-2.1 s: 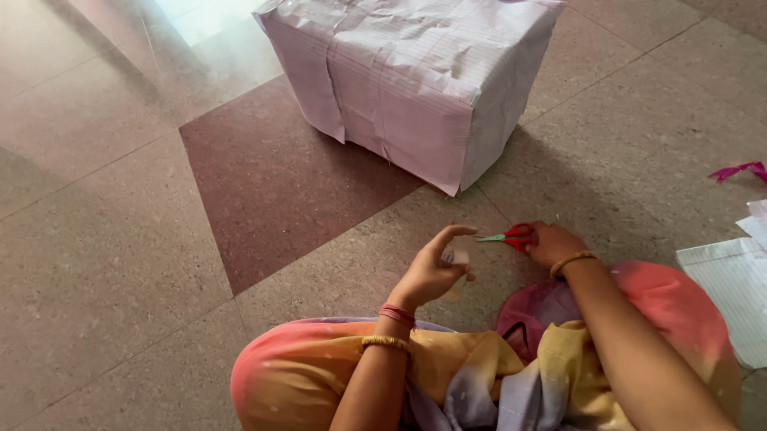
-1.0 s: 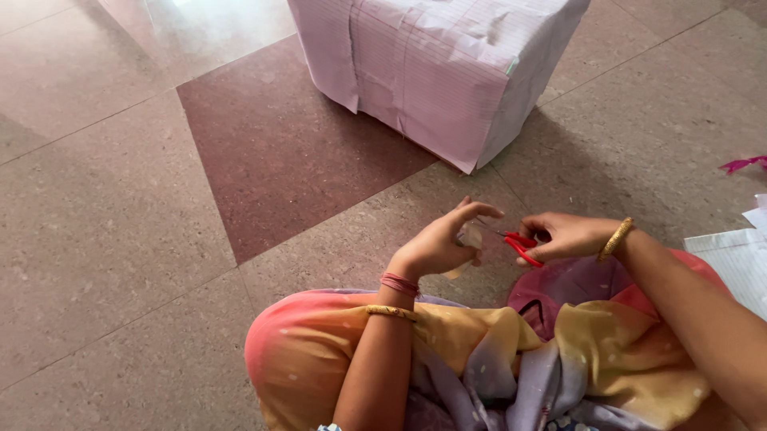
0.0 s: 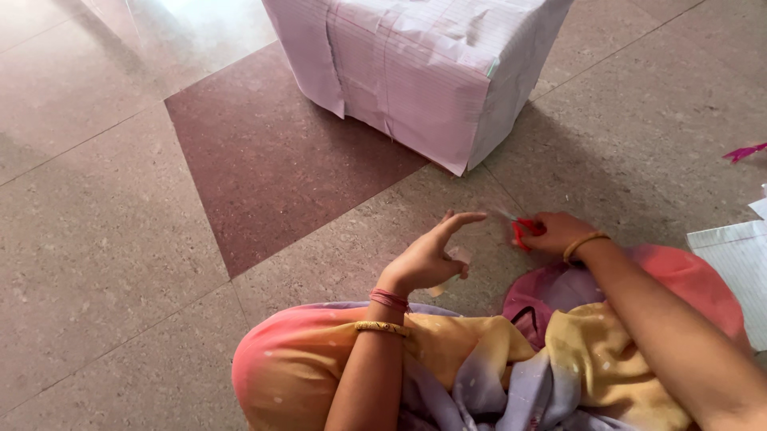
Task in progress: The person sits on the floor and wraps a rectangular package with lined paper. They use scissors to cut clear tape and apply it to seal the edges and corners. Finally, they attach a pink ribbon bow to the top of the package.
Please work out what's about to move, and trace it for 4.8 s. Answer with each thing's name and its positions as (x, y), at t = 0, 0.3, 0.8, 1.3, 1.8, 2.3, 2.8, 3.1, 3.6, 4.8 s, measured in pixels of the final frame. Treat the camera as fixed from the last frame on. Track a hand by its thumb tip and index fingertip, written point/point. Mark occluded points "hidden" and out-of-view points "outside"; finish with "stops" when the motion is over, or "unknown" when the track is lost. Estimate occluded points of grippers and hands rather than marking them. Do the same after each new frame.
roll of clear tape: (449, 266) (448, 264) (439, 270) (438, 271) (421, 255) (425, 255) (425, 254) (426, 254) (423, 251) (419, 255)
left hand: (461, 270)/(483, 213) (459, 265)/(479, 209) (456, 273)/(482, 224) (456, 272)/(478, 220) (437, 246)/(423, 186) (443, 247)/(433, 184) (444, 246)/(433, 183) (443, 245)/(433, 183) (438, 241)/(431, 182) (436, 243)/(429, 182)
right hand: (517, 243)/(532, 234) (539, 238)/(545, 229) (480, 247)/(478, 203) (487, 226)/(486, 220) (458, 176)/(462, 174) (457, 170)/(466, 170) (460, 165)/(472, 167) (460, 165)/(471, 167) (465, 166)/(473, 165) (483, 161)/(495, 153)

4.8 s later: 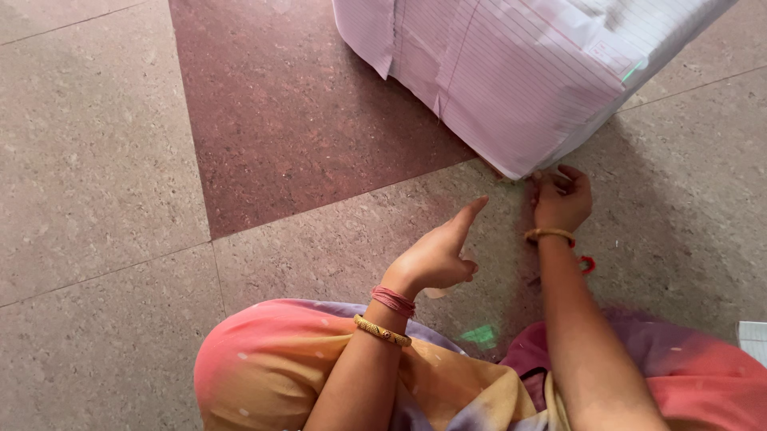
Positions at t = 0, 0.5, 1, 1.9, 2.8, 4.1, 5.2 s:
package wrapped in lined paper: (518, 60) (518, 60) (518, 60) (508, 6) (467, 43) (469, 40) (524, 14)
roll of clear tape: (447, 278) (444, 280) (461, 241) (447, 193) (375, 194) (651, 214) (644, 267)
left hand: (470, 270)/(482, 194) (471, 270)/(481, 193) (468, 246)/(469, 168) (454, 196)/(417, 133) (387, 181)/(325, 150) (353, 112)/(350, 104) (475, 196)/(470, 185)
right hand: (541, 175)/(558, 169) (503, 176)/(531, 189) (545, 179)/(560, 181) outside (607, 94)/(608, 70) (628, 212)/(648, 200) (583, 110)/(605, 53)

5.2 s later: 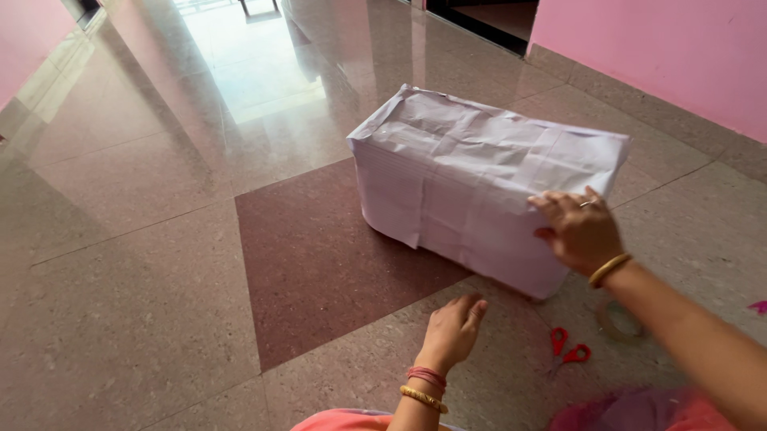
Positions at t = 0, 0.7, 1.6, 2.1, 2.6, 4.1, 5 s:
package wrapped in lined paper: (479, 186) (491, 183) (499, 189) (503, 235) (524, 230) (539, 180) (522, 192)
left hand: (481, 301)/(476, 296) (397, 279)/(419, 275) (387, 284)/(411, 279) (382, 293)/(403, 286) (394, 287)/(409, 284) (390, 215)/(399, 212) (356, 244)/(363, 233)
right hand: (536, 232)/(535, 199) (408, 201)/(405, 159) (403, 231)/(409, 200) (525, 296)/(527, 269) (551, 270)/(537, 240) (699, 141)/(667, 158) (670, 192)/(652, 190)

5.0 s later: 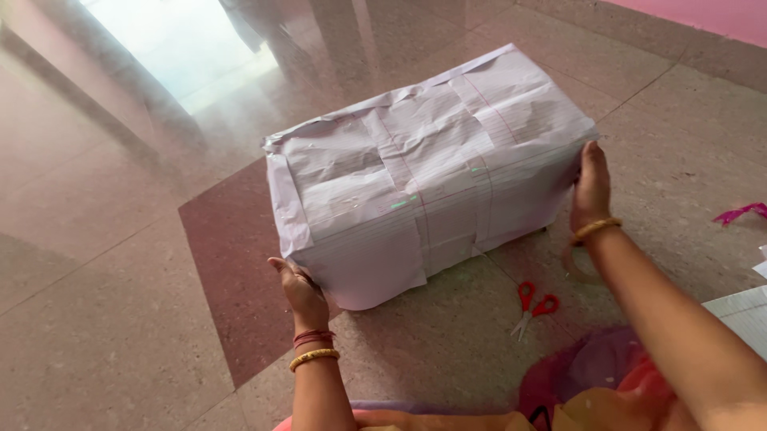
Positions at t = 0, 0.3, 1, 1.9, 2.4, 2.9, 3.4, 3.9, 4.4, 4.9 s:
pink ribbon bow: (745, 213) (745, 213) (745, 213) (675, 188) (507, 184) (423, 233) (450, 258) (461, 289) (469, 273) (489, 253)
left hand: (268, 260)/(282, 239) (319, 257)/(263, 243) (613, 159)/(624, 100) (631, 167)/(649, 107) (496, 267)/(455, 198) (389, 311)/(397, 289) (416, 305)/(423, 296) (444, 288)/(443, 284) (458, 305)/(455, 281) (420, 284)/(425, 280)
right hand: (594, 143)/(580, 138) (564, 194)/(561, 190) (632, 199)/(653, 190) (689, 191)/(690, 186) (606, 177)/(549, 192) (458, 270)/(432, 265) (502, 262)/(499, 248) (468, 297)/(470, 257) (476, 272)/(473, 268) (499, 251)/(495, 255)

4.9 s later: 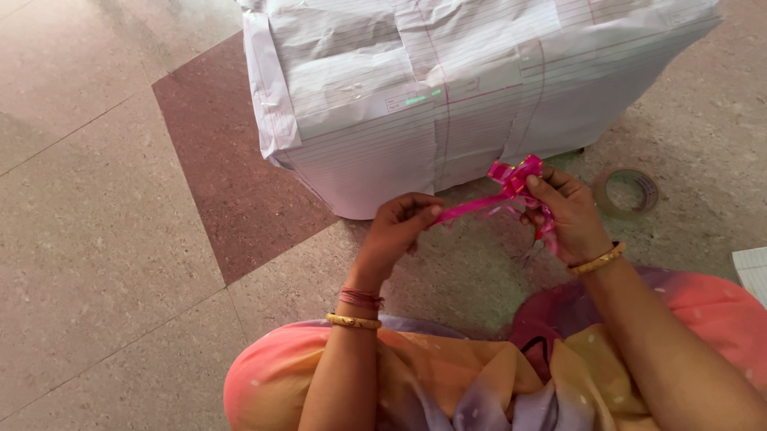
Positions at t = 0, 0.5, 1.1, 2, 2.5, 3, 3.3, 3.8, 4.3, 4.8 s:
pink ribbon bow: (515, 180) (498, 198) (456, 192) (465, 196) (462, 203) (457, 262) (518, 371) (575, 323) (448, 13) outside
left hand: (433, 208)/(439, 204) (406, 186)/(395, 181) (457, 201)/(466, 217) (459, 207)/(463, 227) (450, 213)/(464, 212) (435, 250)/(455, 255) (478, 321)/(495, 306) (523, 256)/(523, 237) (440, 47)/(454, 52) (419, 9)/(424, 22)
right hand: (533, 178)/(527, 183) (520, 200)/(509, 195) (508, 205)/(488, 199) (493, 216)/(481, 215) (497, 223)/(487, 204) (584, 179)/(586, 169) (641, 107)/(615, 96) outside outside outside

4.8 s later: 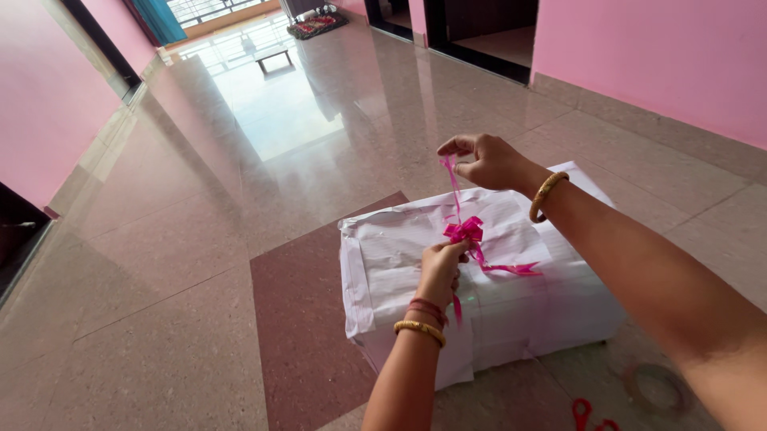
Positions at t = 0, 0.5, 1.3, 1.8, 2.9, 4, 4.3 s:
roll of clear tape: (657, 389) (657, 389) (657, 389) (657, 389) (657, 389) (681, 403) (660, 396)
pink ribbon bow: (465, 233) (471, 238) (478, 236) (478, 243) (481, 233) (491, 227) (491, 227)
left hand: (465, 240)/(468, 247) (469, 244)/(473, 250) (452, 249)/(441, 247) (478, 268)/(479, 236) (480, 289)/(473, 230) (503, 424)/(509, 402) (488, 429)/(494, 409)
right hand: (457, 169)/(444, 155) (465, 182)/(470, 175) (479, 232)/(484, 229) (489, 257)/(493, 227) (577, 267)/(581, 224) (637, 400)/(645, 378) (644, 399)/(654, 388)

